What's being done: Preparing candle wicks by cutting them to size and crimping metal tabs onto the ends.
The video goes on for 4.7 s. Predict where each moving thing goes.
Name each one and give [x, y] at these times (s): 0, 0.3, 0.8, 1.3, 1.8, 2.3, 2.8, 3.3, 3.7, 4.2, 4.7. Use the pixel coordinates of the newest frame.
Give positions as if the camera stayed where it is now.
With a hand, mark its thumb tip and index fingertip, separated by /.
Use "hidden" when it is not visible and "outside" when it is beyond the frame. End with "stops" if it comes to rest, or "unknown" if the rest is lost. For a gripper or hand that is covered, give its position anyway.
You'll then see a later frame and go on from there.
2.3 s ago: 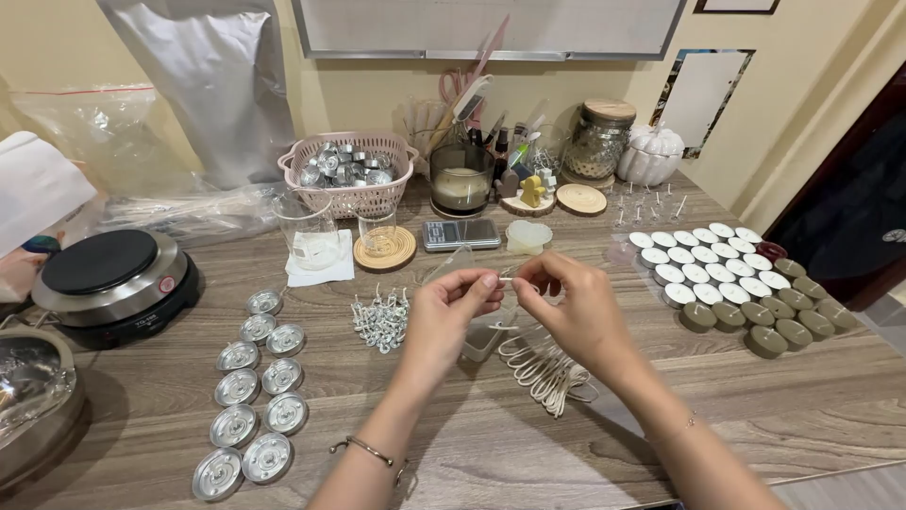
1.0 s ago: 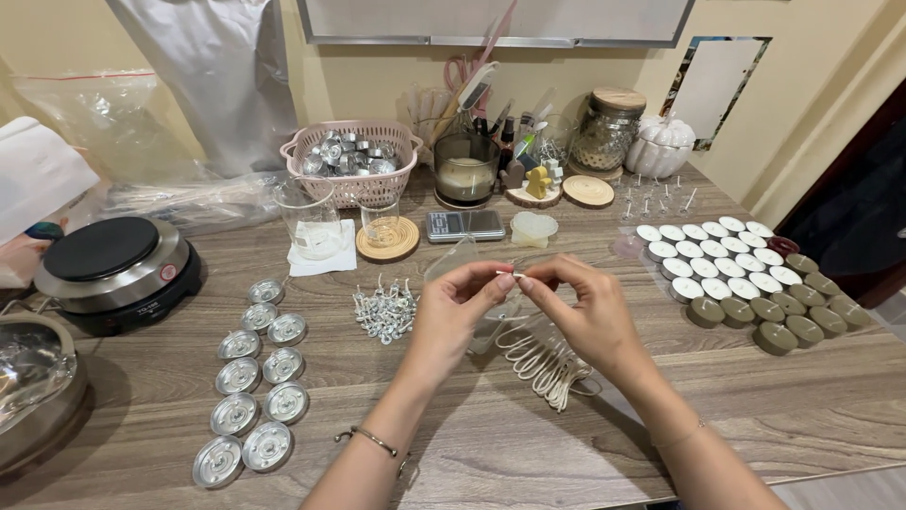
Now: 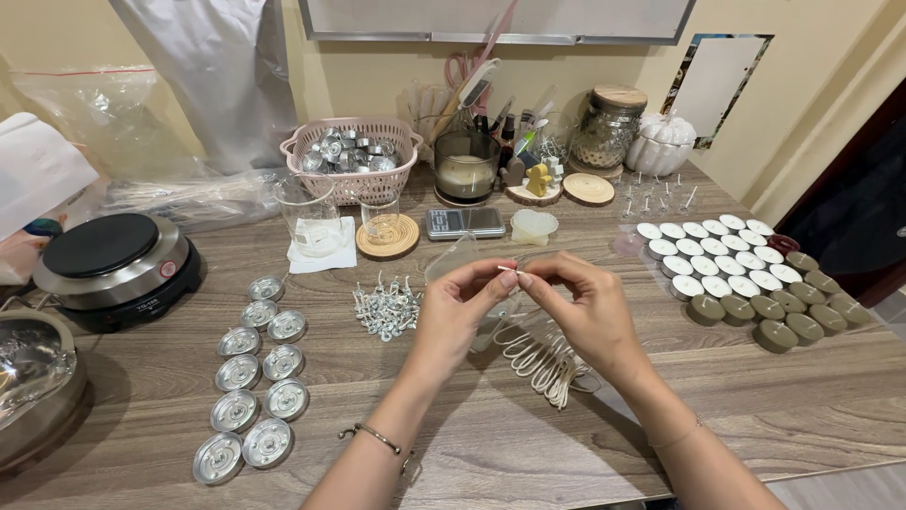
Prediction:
blue-handled cutters: hidden hidden hidden [592, 341] [595, 316] [535, 329] [530, 332] [537, 336] [585, 290] [587, 310] [603, 319]
left hand: [510, 280]/[515, 265] [511, 281]/[516, 265] [516, 282]/[518, 268] [510, 291]/[511, 281] [507, 289]/[509, 284] [495, 276]/[496, 269] [500, 283]/[501, 278] [491, 274]/[494, 269] [368, 288]/[365, 287] [481, 275]/[476, 279] [498, 328]/[491, 326]
right hand: [526, 282]/[523, 273] [523, 283]/[518, 275] [526, 282]/[518, 270] [550, 287]/[549, 266] [607, 333]/[611, 320] [540, 343]/[512, 330] [529, 338]/[506, 324] [540, 343]/[511, 324] [583, 302]/[588, 282] [589, 316]/[597, 309] [523, 304]/[513, 280]

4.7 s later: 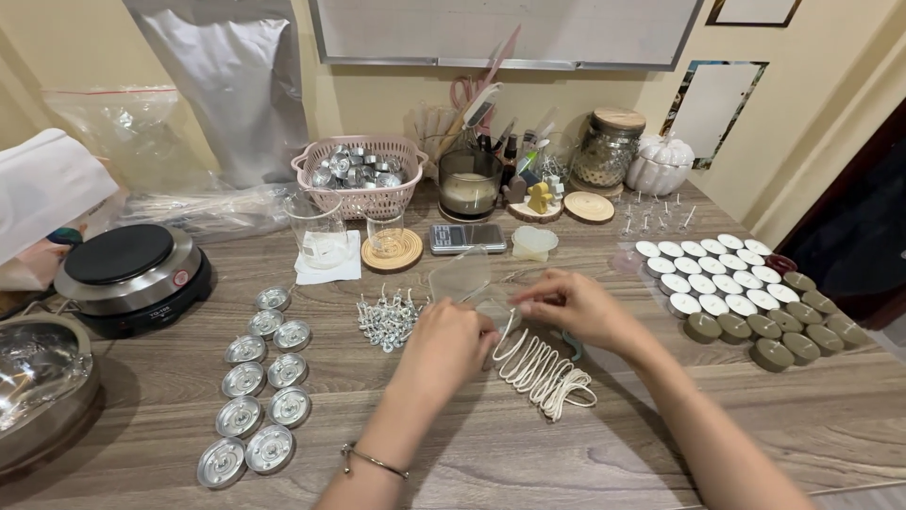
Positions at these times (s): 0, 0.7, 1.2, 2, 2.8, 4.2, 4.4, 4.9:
white wick cord bundle: [544, 371] [547, 369] [557, 372] [565, 384] stops
clear hinged plastic box: [470, 292] [474, 304] [477, 290] [489, 324] stops
left hand: [493, 341]/[487, 339] [486, 328]/[498, 322] [496, 338]/[508, 329] [510, 284]/[516, 280] [515, 298]/[517, 286] stops
right hand: [518, 318]/[509, 295] [563, 279]/[551, 287] [568, 277]/[563, 282] [532, 288]/[529, 284] [527, 294]/[526, 292] stops

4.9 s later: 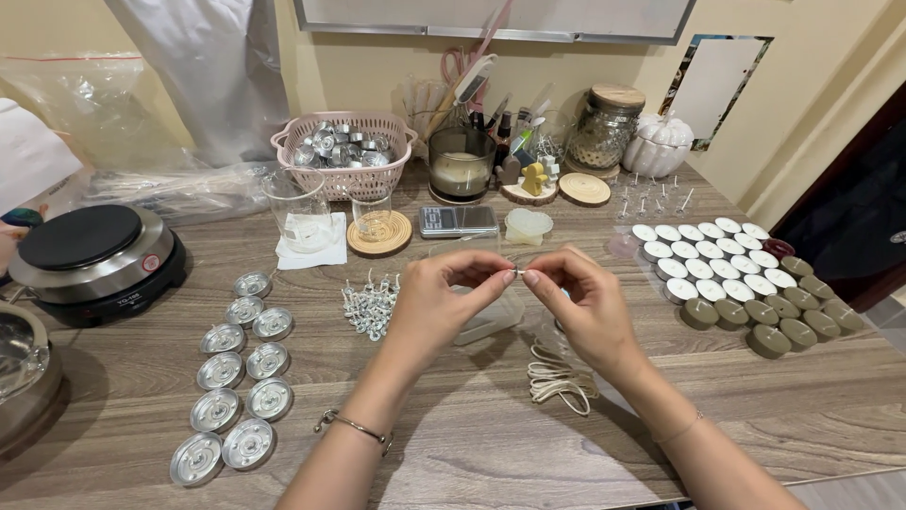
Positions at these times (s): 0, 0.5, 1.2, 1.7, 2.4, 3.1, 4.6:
right hand: [529, 281]/[527, 278] [533, 280]/[530, 276] [534, 278]/[527, 269] [531, 280]/[525, 268] [527, 282]/[525, 262] [527, 283]/[522, 262] [573, 314]/[584, 293]

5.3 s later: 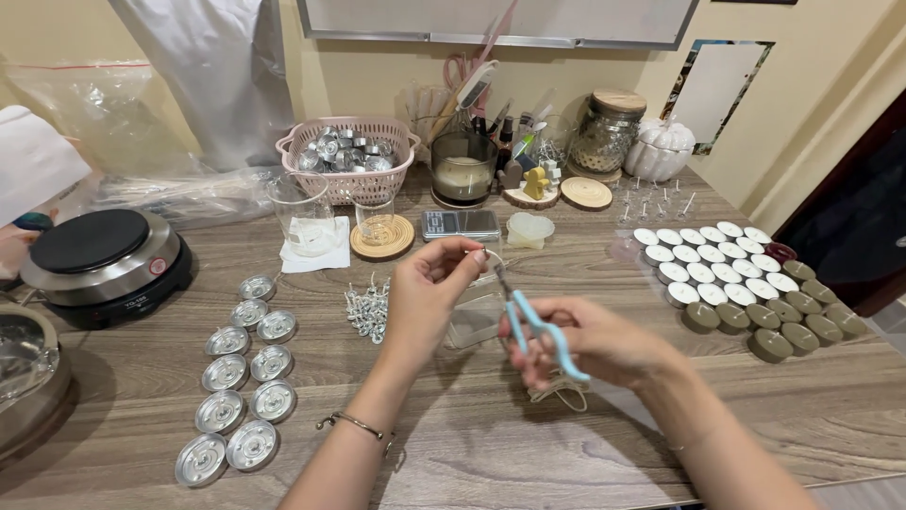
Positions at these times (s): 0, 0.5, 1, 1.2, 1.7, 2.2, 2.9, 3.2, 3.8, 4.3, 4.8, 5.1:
white wick cord bundle: [556, 388] [549, 379] [544, 374] [540, 358] [540, 358] [540, 358] [566, 352] [569, 347] [635, 375] [636, 368] [619, 363] [611, 356]
blue-handled cutters: [531, 323] [520, 310] [525, 317] [554, 291] [586, 300] [573, 307] [583, 293] stops
clear hinged plastic box: [473, 306] [473, 306] [473, 306] [473, 306] [473, 306] [473, 306] [480, 273] [480, 277] [471, 281] stops
small metal wick tab: [484, 252] [496, 258] [493, 263] [460, 242] hidden hidden hidden hidden hidden hidden hidden hidden
left hand: [480, 257]/[485, 250] [487, 263]/[490, 257] [485, 267]/[489, 260] [460, 248]/[464, 242] [373, 278]/[373, 277] [479, 276]/[468, 273] [501, 315]/[504, 292] [484, 325]/[490, 299] [565, 360]/[577, 346] [537, 358]/[539, 352] [531, 361]/[523, 356] [531, 355]/[525, 359]
right hand: [533, 348]/[503, 338] [520, 319]/[493, 312] [521, 330]/[498, 319] [539, 319]/[508, 295] [583, 311]/[599, 283] [572, 305]/[576, 307] [622, 231]/[610, 240] [630, 227]/[606, 232] [876, 148]/[835, 167] [578, 221]/[552, 224] [545, 245]/[533, 244] [556, 231]/[533, 238]

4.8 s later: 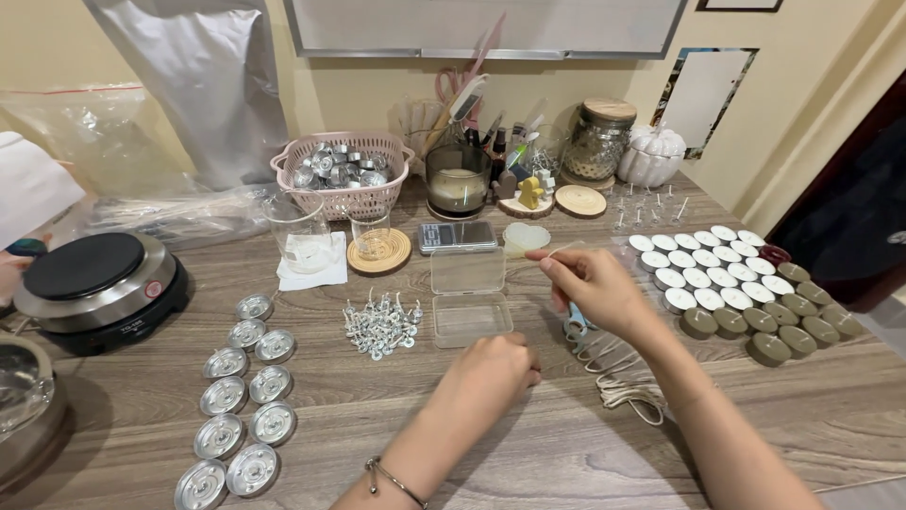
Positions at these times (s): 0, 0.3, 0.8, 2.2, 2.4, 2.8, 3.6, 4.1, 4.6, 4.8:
white wick cord bundle: [623, 380] [615, 374] [585, 379] [573, 386] [580, 391] stops
small metal wick tab: hidden hidden [470, 259] [473, 262] [475, 266] [481, 271] [499, 276] [504, 279] stops
left hand: [535, 380]/[527, 376] [535, 375]/[529, 378] [465, 260]/[477, 256] [461, 262]/[476, 259] [463, 263]/[479, 262] [471, 271]/[483, 265] [491, 284]/[497, 263] [502, 293]/[507, 272] stops
right hand: [545, 263]/[533, 261] [555, 250]/[533, 256] [518, 278]/[512, 254] [508, 281]/[498, 266] [513, 278]/[506, 263] [515, 279]/[512, 270] [512, 279]/[512, 271] [516, 281]/[507, 278] stops

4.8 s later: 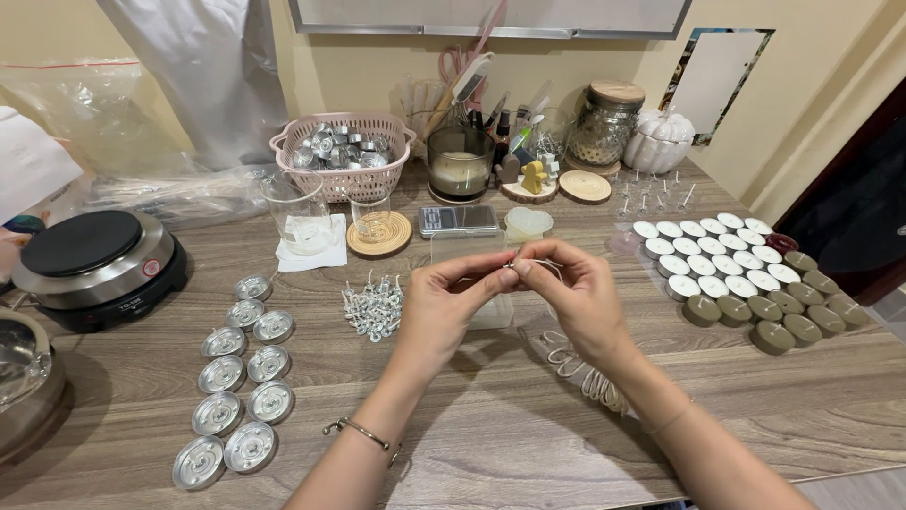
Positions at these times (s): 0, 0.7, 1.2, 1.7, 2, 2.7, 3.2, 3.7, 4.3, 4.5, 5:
white wick cord bundle: [589, 375] [589, 366] [589, 369] [586, 368] [590, 368] [599, 364] [597, 365] [608, 387] [600, 381] [602, 382] [592, 363]
blue-handled cutters: [574, 290] [574, 290] [574, 290] [574, 290] [574, 290] [574, 290] [583, 290] [518, 325] [522, 309] [524, 313] [605, 279]
small metal wick tab: [511, 265] [515, 268] [511, 269] [513, 270] [515, 263] [509, 269] [501, 266] [479, 248] [489, 256] [488, 256] [425, 234]
left hand: [508, 277]/[513, 256] [510, 282]/[515, 261] [504, 279]/[512, 259] [507, 279]/[517, 260] [505, 275]/[505, 248] [500, 280]/[503, 272] [495, 274]/[495, 268] [475, 258]/[477, 250] [482, 263]/[482, 257] [479, 264]/[480, 257] [422, 234]/[423, 229]
right hand: [524, 264]/[514, 260] [526, 278]/[510, 267] [523, 276]/[507, 269] [523, 277]/[509, 270] [527, 273]/[517, 264] [587, 265]/[588, 262] [587, 310]/[602, 298] [525, 351]/[497, 332] [524, 314]/[489, 308] [527, 317]/[491, 307] [592, 294]/[542, 252]

